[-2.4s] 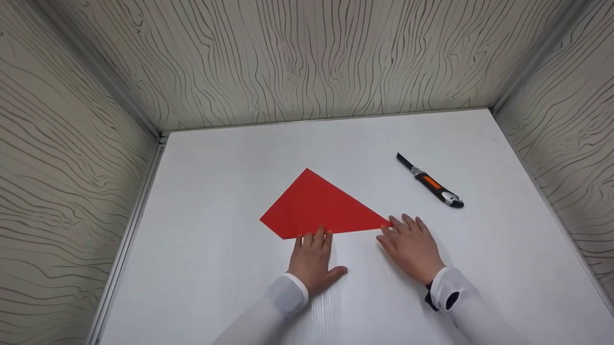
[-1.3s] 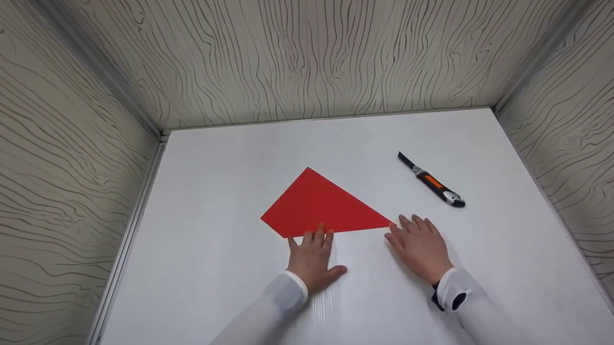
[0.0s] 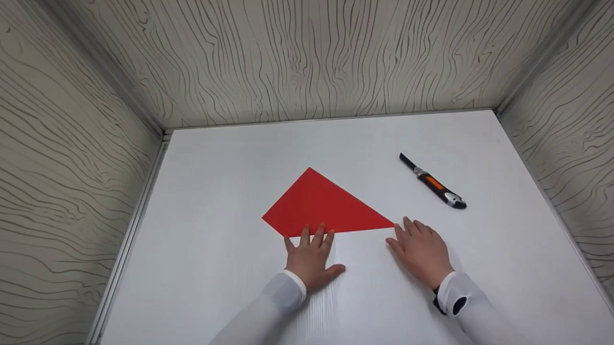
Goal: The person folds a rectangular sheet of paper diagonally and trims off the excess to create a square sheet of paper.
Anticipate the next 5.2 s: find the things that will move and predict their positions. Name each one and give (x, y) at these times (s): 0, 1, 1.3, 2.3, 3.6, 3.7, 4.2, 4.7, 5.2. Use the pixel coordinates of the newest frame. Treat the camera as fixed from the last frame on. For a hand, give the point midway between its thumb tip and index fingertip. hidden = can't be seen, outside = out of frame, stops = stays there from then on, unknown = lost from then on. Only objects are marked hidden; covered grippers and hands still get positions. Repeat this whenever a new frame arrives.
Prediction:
red sheet of paper: (319, 206) (319, 206) (321, 204) (341, 211) stops
left hand: (344, 258) (345, 258) (343, 256) (346, 248) (337, 239) (333, 237) (308, 220) (311, 211) (306, 204)
right hand: (400, 243) (401, 244) (403, 238) (381, 221) (373, 215) (373, 215) (374, 218) stops

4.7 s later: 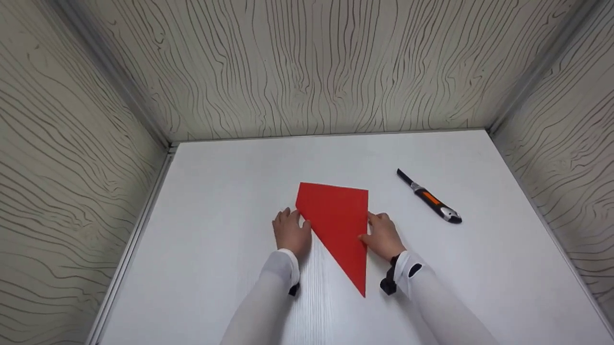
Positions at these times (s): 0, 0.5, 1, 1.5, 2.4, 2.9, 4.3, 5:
red sheet of paper: (341, 222) (340, 223) (338, 219) (339, 217) (340, 216) (342, 217) (344, 218) (351, 232)
right hand: (371, 231) (371, 233) (375, 225) (370, 218) (373, 218) (377, 220) (379, 217) (380, 213)

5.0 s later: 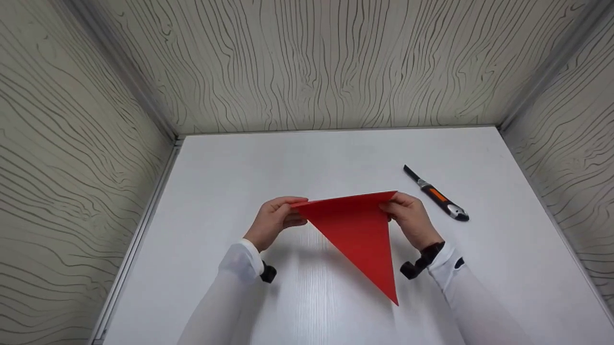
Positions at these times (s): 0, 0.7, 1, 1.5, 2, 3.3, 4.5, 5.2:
red sheet of paper: (356, 227) (351, 230) (350, 230) (346, 232) (344, 231) stops
left hand: (308, 211) (303, 216) (309, 215) (309, 212) (309, 212) (306, 223) (354, 217) (347, 219)
right hand: (386, 209) (386, 212) (387, 211) (380, 212) (377, 214) (369, 213) (357, 212) (361, 211)

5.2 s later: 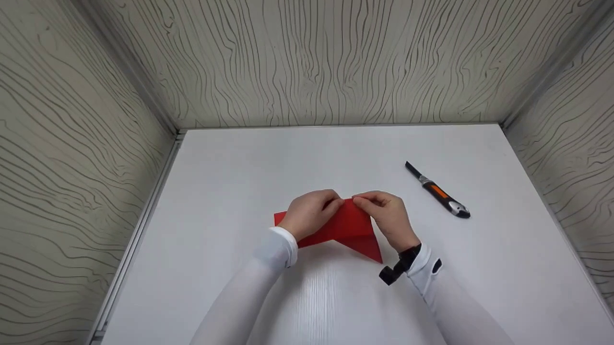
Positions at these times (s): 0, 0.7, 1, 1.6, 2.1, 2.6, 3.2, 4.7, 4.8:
left hand: (349, 214) (350, 214) (348, 214) (345, 212) (344, 212) (342, 214) (340, 214) (332, 217) (332, 218)

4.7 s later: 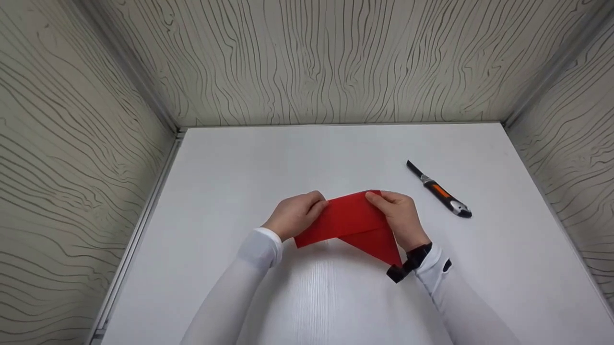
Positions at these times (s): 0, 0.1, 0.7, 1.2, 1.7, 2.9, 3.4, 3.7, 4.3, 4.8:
red sheet of paper: (348, 220) (348, 220) (350, 219) (351, 216) (347, 217) (351, 212) stops
left hand: (333, 216) (332, 217) (331, 218) (332, 215) (331, 216) (324, 211) (322, 210) (322, 209) (316, 208) (314, 210)
right hand: (373, 202) (373, 203) (377, 203) (379, 203) (380, 202) (389, 197) (394, 196) stops

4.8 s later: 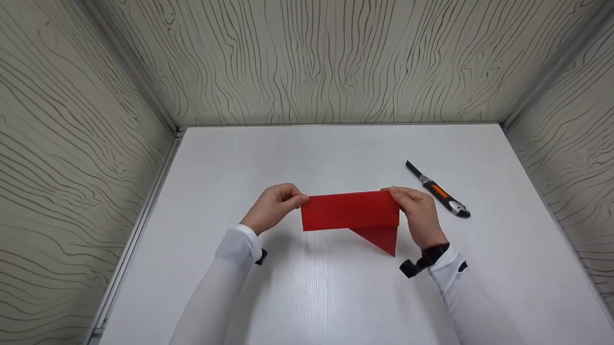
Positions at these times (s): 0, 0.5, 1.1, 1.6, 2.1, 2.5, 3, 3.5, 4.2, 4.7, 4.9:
red sheet of paper: (356, 214) (342, 215) (344, 222) (345, 220) (348, 216) (351, 214) (354, 213) (357, 212) (365, 211) stops
left hand: (314, 210) (343, 207) (359, 207) (354, 208) (350, 208) (347, 211) (344, 212) (341, 212) (331, 212) (324, 211) (323, 210)
right hand: (394, 198) (370, 200) (363, 200) (368, 199) (375, 196) (382, 195) (384, 194) (392, 192) (402, 191) (408, 191) (407, 193)

